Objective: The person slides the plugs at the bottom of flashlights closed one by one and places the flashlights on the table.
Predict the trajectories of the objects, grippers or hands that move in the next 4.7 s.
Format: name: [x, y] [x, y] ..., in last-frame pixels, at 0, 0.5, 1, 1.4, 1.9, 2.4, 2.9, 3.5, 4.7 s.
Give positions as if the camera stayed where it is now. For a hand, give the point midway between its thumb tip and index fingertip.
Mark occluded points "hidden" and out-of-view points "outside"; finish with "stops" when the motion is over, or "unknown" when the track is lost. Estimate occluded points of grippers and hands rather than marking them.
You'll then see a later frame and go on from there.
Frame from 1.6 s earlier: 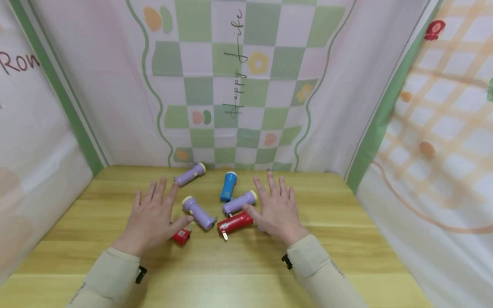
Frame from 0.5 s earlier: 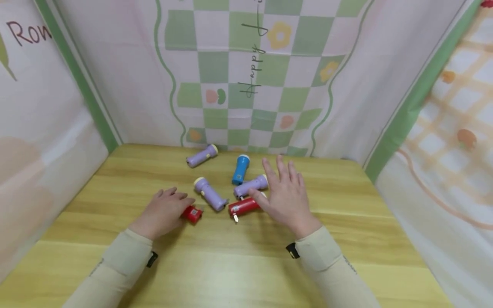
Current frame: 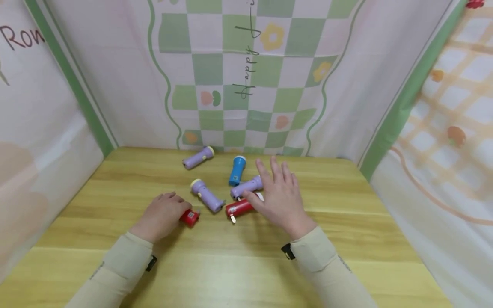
red flashlight: [184, 214] [184, 217] [185, 219] [188, 217] [197, 214] [206, 211] [210, 212] [217, 214] [224, 222]
left hand: [195, 211] [196, 213] [196, 215] [200, 219] [212, 216] [219, 212] [224, 213] [235, 215] [241, 217]

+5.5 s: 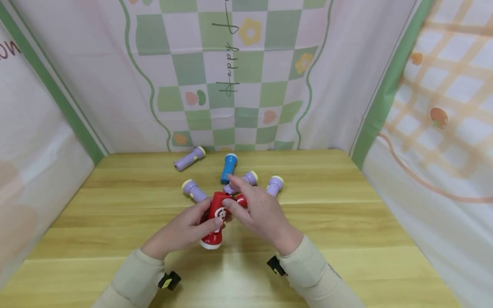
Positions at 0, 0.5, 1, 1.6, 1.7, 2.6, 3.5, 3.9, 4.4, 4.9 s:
right hand: [236, 189] [232, 192] [230, 198] [229, 206] [229, 207] [231, 211] stops

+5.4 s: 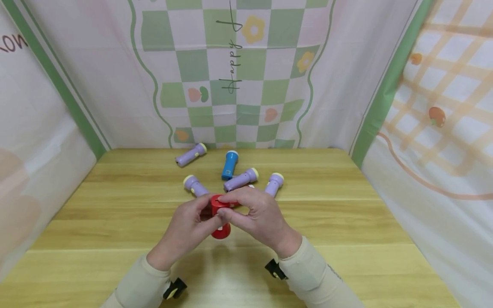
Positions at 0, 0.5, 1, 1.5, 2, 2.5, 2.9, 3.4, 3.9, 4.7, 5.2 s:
red flashlight: [220, 216] [221, 217] [223, 218] [220, 215] [218, 214] [217, 210] [215, 206] [211, 206] [201, 198] [167, 189] [156, 189]
left hand: [236, 209] [237, 210] [237, 210] [234, 208] [232, 207] [233, 207] [231, 207] [230, 206] [223, 203] [188, 195] [177, 197]
right hand: [230, 208] [229, 209] [228, 209] [226, 208] [225, 207] [224, 206] [225, 202] [226, 200] [229, 198] stops

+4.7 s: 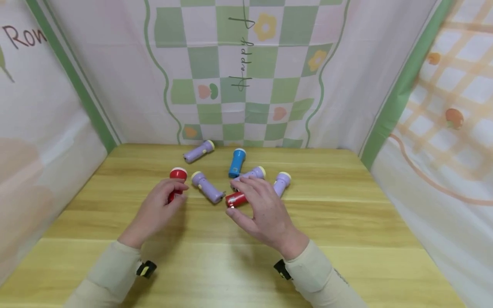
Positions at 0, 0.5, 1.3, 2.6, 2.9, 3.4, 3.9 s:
red flashlight: [176, 185] [165, 184] [161, 188] [151, 190] stops
left hand: [197, 192] [185, 193] [178, 201] [165, 193] [165, 193] [167, 192] [187, 186]

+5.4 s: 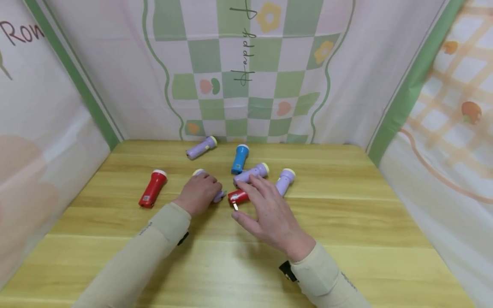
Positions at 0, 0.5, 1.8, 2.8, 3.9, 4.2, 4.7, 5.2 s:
purple flashlight with yellow rim: [210, 187] [207, 193] [213, 199] [222, 209] [230, 215] [231, 214] [230, 210] [229, 207]
left hand: [227, 193] [225, 196] [230, 200] [242, 201] [248, 200] [252, 202] [252, 199] [249, 196]

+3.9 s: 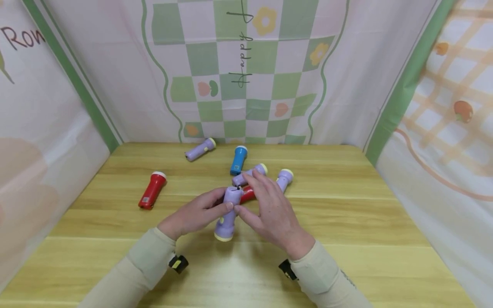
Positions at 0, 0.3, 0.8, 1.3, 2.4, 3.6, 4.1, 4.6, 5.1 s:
purple flashlight with yellow rim: [228, 214] [229, 213] [229, 209] stops
right hand: [248, 192] [247, 194] [245, 194] [243, 196] [243, 200] [240, 199] stops

